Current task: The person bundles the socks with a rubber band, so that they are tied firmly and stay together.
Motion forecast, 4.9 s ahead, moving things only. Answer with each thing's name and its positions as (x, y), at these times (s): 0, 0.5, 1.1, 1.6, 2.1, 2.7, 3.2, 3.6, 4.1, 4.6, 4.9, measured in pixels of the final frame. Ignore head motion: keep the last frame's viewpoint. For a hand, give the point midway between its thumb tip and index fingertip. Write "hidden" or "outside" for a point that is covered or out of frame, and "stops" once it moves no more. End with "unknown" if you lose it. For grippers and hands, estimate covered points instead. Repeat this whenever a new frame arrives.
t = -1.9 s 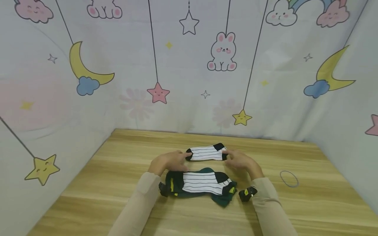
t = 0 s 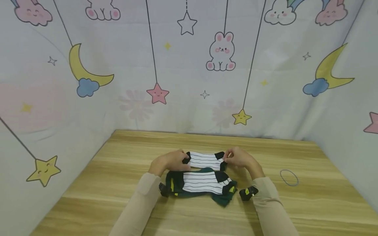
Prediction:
white striped sock with black toe and heel: (205, 161) (205, 160) (206, 158) (206, 157) (206, 156) (207, 162) (206, 169) (205, 174) (205, 178) stops
left hand: (186, 162) (186, 161) (187, 159) (185, 157) (185, 155) (184, 158) (182, 163) (181, 166) (180, 167) (179, 169) (178, 171)
right hand: (221, 160) (222, 157) (223, 154) (222, 152) (222, 150) (225, 153) (225, 158) (226, 165) (227, 171) (227, 176) (228, 179)

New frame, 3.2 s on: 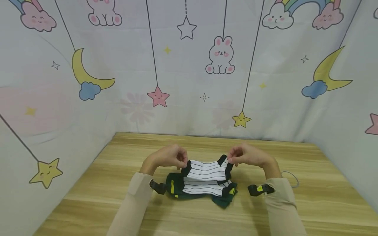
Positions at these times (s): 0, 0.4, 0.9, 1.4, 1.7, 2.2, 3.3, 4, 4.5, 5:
white striped sock with black toe and heel: (206, 171) (205, 176) (205, 179) (204, 180) (204, 180) (204, 181) (203, 181) (203, 181) (203, 180) (202, 177)
left hand: (182, 165) (181, 167) (180, 169) (179, 171) (178, 173) (178, 176) (177, 177) (179, 175) (182, 171) (187, 168)
right hand: (225, 160) (226, 167) (227, 173) (227, 178) (228, 181) (228, 181) (226, 182) (225, 180) (222, 173) (217, 163)

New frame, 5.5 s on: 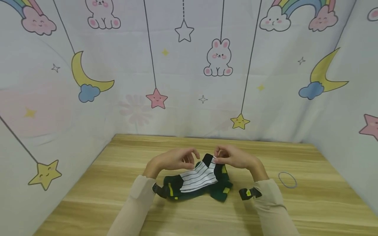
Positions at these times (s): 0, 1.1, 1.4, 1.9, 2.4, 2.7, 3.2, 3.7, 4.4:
white striped sock with black toe and heel: (198, 178) (195, 177) (196, 178) (195, 179) (196, 180) (197, 181) (199, 184) (200, 185) (198, 187)
left hand: (194, 162) (202, 165) (204, 167) (203, 166) (205, 167) (206, 170) (207, 172) (205, 174) (204, 174)
right hand: (211, 159) (204, 156) (203, 157) (203, 157) (205, 159) (208, 159) (213, 168) (221, 177) (217, 178)

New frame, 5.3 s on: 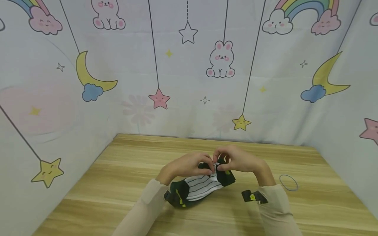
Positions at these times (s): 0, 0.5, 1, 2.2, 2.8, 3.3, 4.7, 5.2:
white striped sock with black toe and heel: (201, 185) (201, 183) (201, 181) (200, 178) stops
stack of green and striped socks: (201, 186) (201, 185) (201, 183) (200, 180) stops
left hand: (209, 172) (208, 170) (206, 168) (205, 163) stops
right hand: (212, 165) (216, 161) (226, 158) (255, 160) (273, 167) (285, 172) unknown

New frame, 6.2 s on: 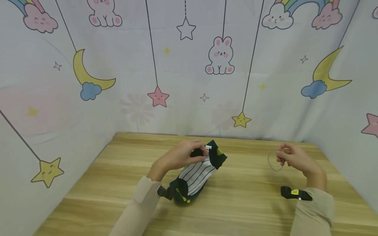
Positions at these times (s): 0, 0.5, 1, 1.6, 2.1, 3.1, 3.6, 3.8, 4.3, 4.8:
thin blue rubber band: (276, 161) (265, 154) (243, 146) (243, 142) (239, 145) (219, 149) (220, 150) (219, 150) (214, 153) (208, 156)
left hand: (202, 157) (202, 157) (201, 157) (201, 157) (200, 156) (199, 152) (198, 150) stops
right hand: (271, 151) (257, 145) (240, 139) (237, 139) (228, 141) (211, 150) (211, 150) (210, 149) (205, 152) (201, 158)

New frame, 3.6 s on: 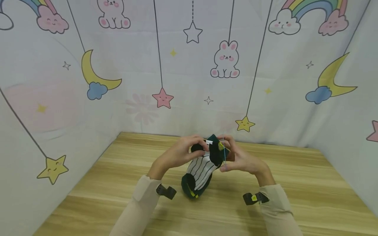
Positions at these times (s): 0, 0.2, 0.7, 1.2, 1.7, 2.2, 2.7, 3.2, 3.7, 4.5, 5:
white striped sock with black toe and heel: (202, 168) (202, 168) (201, 170) (199, 170) (199, 170) (201, 168) (213, 151) (217, 151) (213, 157) (207, 162) (202, 156)
stack of green and striped socks: (203, 170) (202, 170) (202, 171) (200, 172) (200, 171) (202, 169) (214, 153) (218, 153) (215, 159) (208, 162) (204, 155)
thin blue rubber band: (224, 153) (224, 153) (219, 155) (212, 158) (213, 157) (212, 156) (221, 138) (221, 138) (215, 145) (212, 149) (208, 146)
left hand: (202, 152) (202, 152) (204, 153) (204, 151) (206, 149) (206, 142) (204, 139) (205, 144) (204, 147) (205, 146) (198, 141)
right hand: (215, 152) (214, 152) (209, 154) (205, 160) (205, 161) (210, 154) (224, 141) (226, 136) (220, 140) (214, 143) (217, 139)

